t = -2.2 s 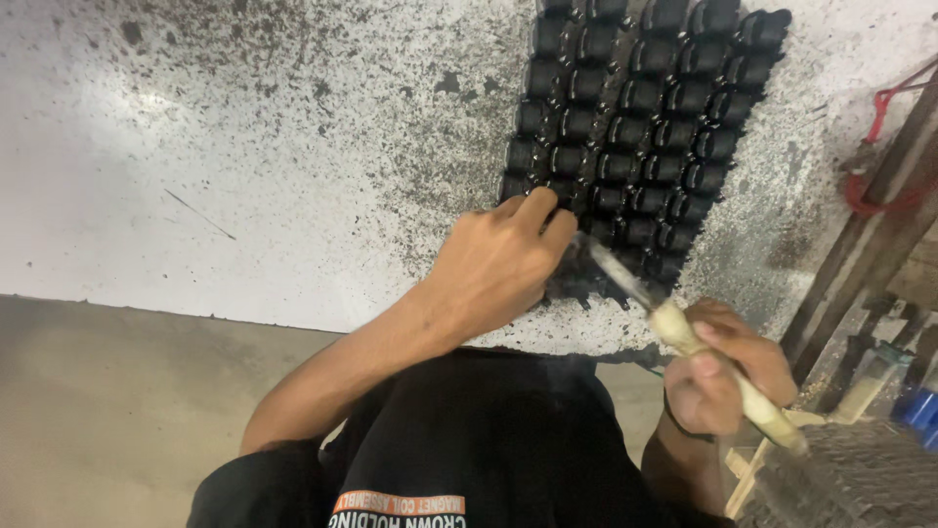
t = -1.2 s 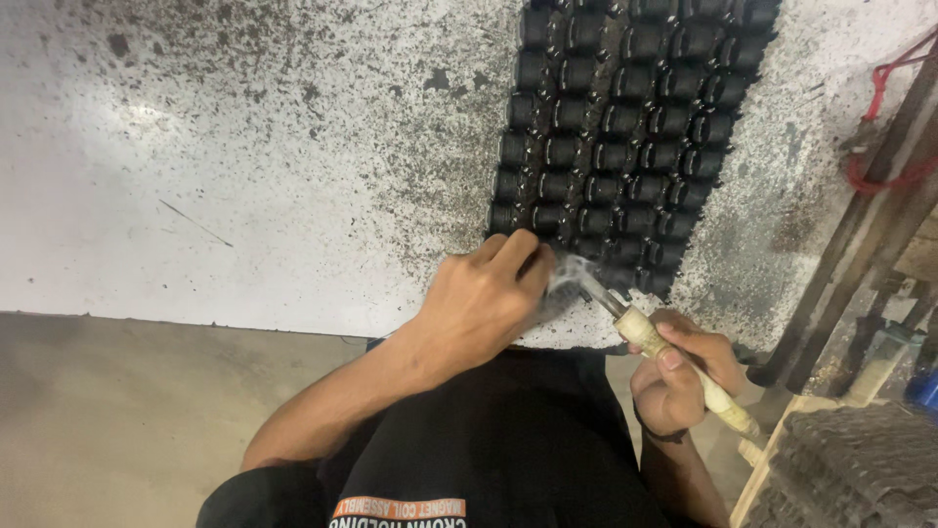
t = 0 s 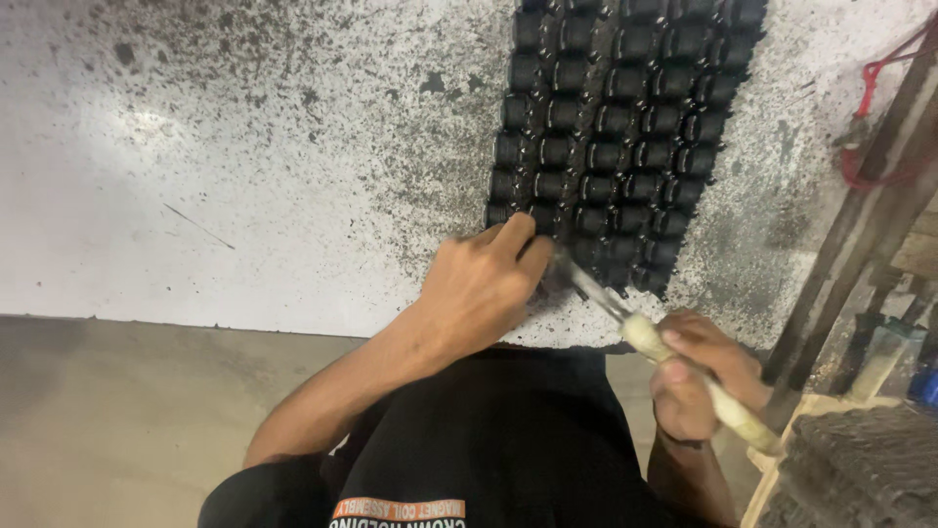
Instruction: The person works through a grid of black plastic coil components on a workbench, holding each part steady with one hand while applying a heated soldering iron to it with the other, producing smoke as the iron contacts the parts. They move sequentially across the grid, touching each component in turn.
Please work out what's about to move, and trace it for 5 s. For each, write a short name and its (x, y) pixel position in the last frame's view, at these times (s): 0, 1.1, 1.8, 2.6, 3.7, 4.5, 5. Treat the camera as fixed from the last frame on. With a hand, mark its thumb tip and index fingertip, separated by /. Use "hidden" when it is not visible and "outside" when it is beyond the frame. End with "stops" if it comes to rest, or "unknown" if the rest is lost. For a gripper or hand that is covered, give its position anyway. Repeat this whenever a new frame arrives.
cream-handled soldering iron: (658, 346) (653, 347) (643, 367) (683, 364) (657, 370) (653, 381) (708, 384)
left hand: (533, 268)/(540, 246) (510, 323)/(533, 278) (509, 311)/(530, 275) (549, 321)/(579, 304) (537, 323)/(572, 279) (547, 305)/(568, 278) (542, 300)/(568, 274)
right hand: (674, 364)/(677, 344) (674, 359)/(662, 341) (665, 382)/(664, 357) (711, 380)/(698, 358) (675, 388)/(670, 364) (670, 393)/(677, 374) (716, 398)/(716, 380)

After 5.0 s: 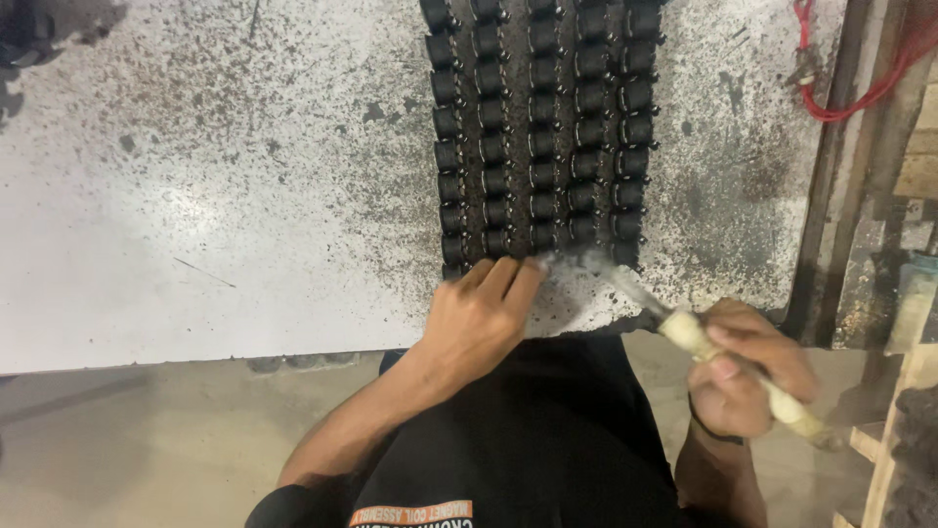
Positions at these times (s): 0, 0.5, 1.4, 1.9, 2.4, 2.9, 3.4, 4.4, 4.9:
cream-handled soldering iron: (703, 346) (657, 328) (664, 312) (659, 320) (666, 315) (660, 299) (671, 278) (678, 282) (693, 280)
left hand: (518, 287)/(534, 258) (525, 258)/(549, 222) (532, 271)/(543, 237) (530, 262)/(547, 235) (533, 262)/(549, 229) (518, 228)/(546, 187) (535, 240)/(546, 215) (535, 231)/(546, 207) (535, 231)/(544, 206)
right hand: (714, 359)/(712, 340) (675, 343)/(680, 325) (692, 324)/(686, 304) (678, 336)/(684, 317) (689, 331)/(694, 310) (673, 314)/(681, 296) (697, 294)/(689, 276) (695, 302)/(694, 282) (713, 290)/(717, 274)

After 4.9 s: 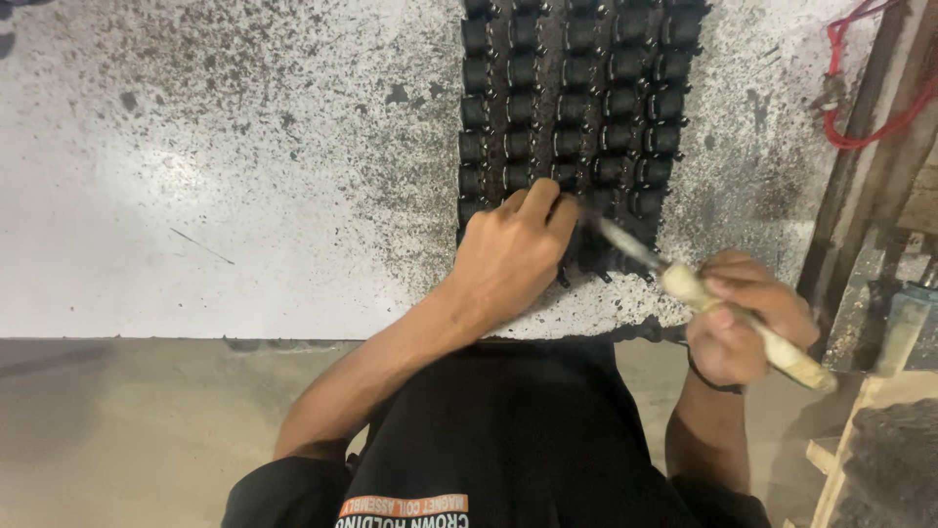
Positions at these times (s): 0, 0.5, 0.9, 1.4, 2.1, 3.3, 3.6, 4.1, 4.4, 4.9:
cream-handled soldering iron: (701, 296) (673, 271) (677, 265) (681, 261) (674, 265) (682, 227) stops
left hand: (550, 234)/(562, 210) (553, 187)/(580, 151) (549, 198)/(566, 174) (556, 201)/(569, 179) (554, 191)/(566, 174) (559, 163)/(571, 144) (558, 166)/(570, 143) (566, 160)/(573, 145) (558, 155)/(566, 143) (558, 155)/(570, 140)
right hand: (720, 308)/(724, 293) (693, 289)/(699, 272) (697, 281)/(703, 264) (707, 277)/(706, 257) (700, 278)/(702, 259) (699, 242)/(703, 221) (707, 240)/(709, 220) stops

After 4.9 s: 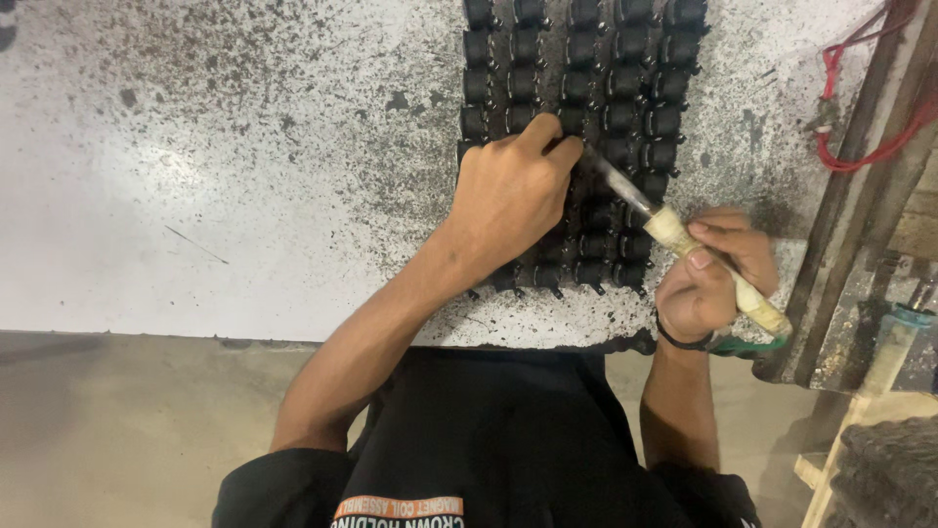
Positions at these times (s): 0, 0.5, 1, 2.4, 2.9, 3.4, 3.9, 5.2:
cream-handled soldering iron: (680, 239) (701, 226) (682, 214) (684, 208) (711, 186) (693, 176) (699, 173) (740, 176)
thin solder wire: hidden hidden (416, 314) (423, 310) (415, 324) (410, 308) hidden (350, 380)
left hand: (556, 169)/(568, 155) (582, 149)/(622, 116) (555, 137)/(569, 124) (559, 132)/(569, 118) (600, 85)/(652, 27) (556, 103)/(571, 90) (573, 106)/(577, 96) (480, 161)/(517, 123)
right hand: (702, 258)/(706, 238) (729, 244)/(729, 224) (708, 232)/(708, 213) (710, 223)/(713, 207) (738, 204)/(738, 185) (717, 193)/(718, 178) (729, 185)/(728, 170) (764, 196)/(774, 176)

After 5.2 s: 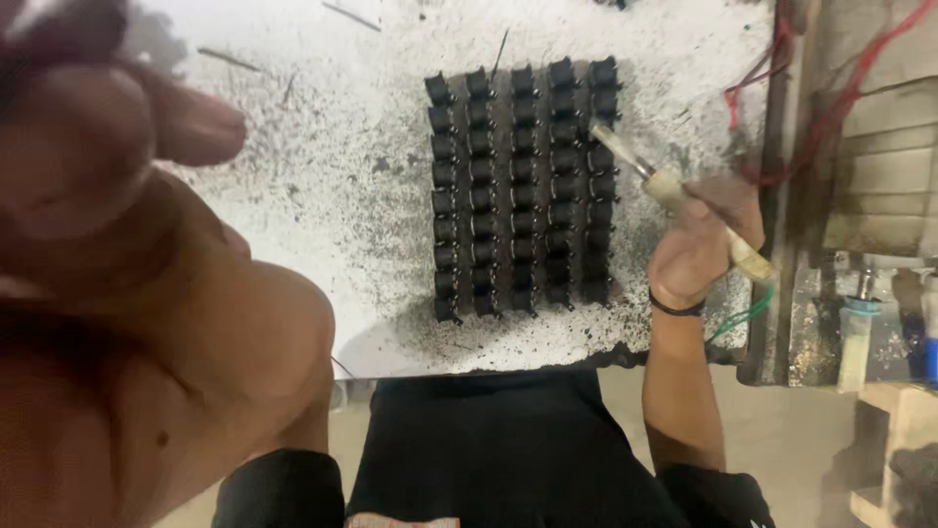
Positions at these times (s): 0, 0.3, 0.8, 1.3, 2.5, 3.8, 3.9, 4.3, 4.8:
cream-handled soldering iron: (677, 198) (777, 316) (936, 428) (879, 318) (881, 293) stops
blue soldering iron with yellow cord: hidden hidden outside outside outside (720, 260) (720, 191) (666, 134) (652, 151)
thin solder wire: (340, 365) (536, 439) (530, 467) (642, 448) hidden (624, 305) (551, 301) (461, 272) (412, 257)
left hand: (428, 196)/(449, 166) outside outside (615, 437)/(636, 441) (606, 397)/(617, 394) (589, 295)/(626, 296) (508, 267)/(570, 285) (471, 24)/(503, 11) (501, 96)/(512, 88)
right hand: (703, 213)/(708, 195) (791, 338)/(811, 317) outside (871, 344)/(899, 338) outside (753, 300)/(720, 219) (734, 204)/(709, 149) (664, 117)/(652, 99) (635, 145)/(629, 129)

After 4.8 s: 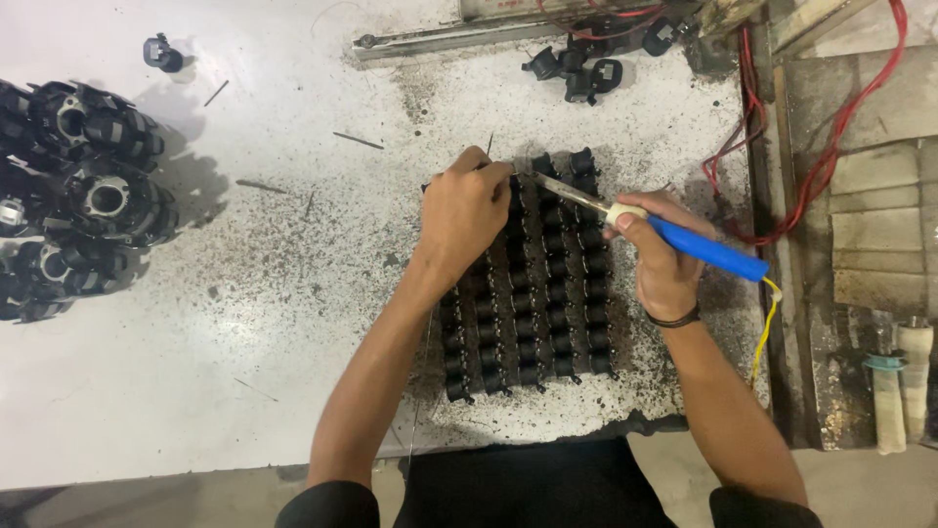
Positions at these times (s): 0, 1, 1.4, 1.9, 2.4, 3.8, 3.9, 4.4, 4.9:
blue soldering iron with yellow cord: (645, 223) (638, 214) (636, 212) (635, 206) (632, 207) (641, 228) (640, 227) (650, 227) (640, 233)
thin solder wire: (428, 337) (426, 348) (426, 346) (426, 349) (426, 351) (419, 394) (421, 395) (434, 348) (433, 343)
left hand: (498, 185)/(507, 176) (504, 172)/(504, 175) (507, 167)/(507, 171) (509, 162)/(516, 158) (510, 154)/(513, 152) (516, 185)/(515, 188) (515, 189)/(523, 189) (510, 187)/(516, 184) (511, 187)/(514, 184)
right hand: (627, 220)/(620, 204) (628, 202)/(618, 190) (629, 200)/(619, 186) (622, 193)/(614, 178) (618, 190)/(611, 174) (628, 207)/(615, 198) (629, 208)/(616, 197) (633, 213)/(622, 200) (631, 218)/(619, 206)

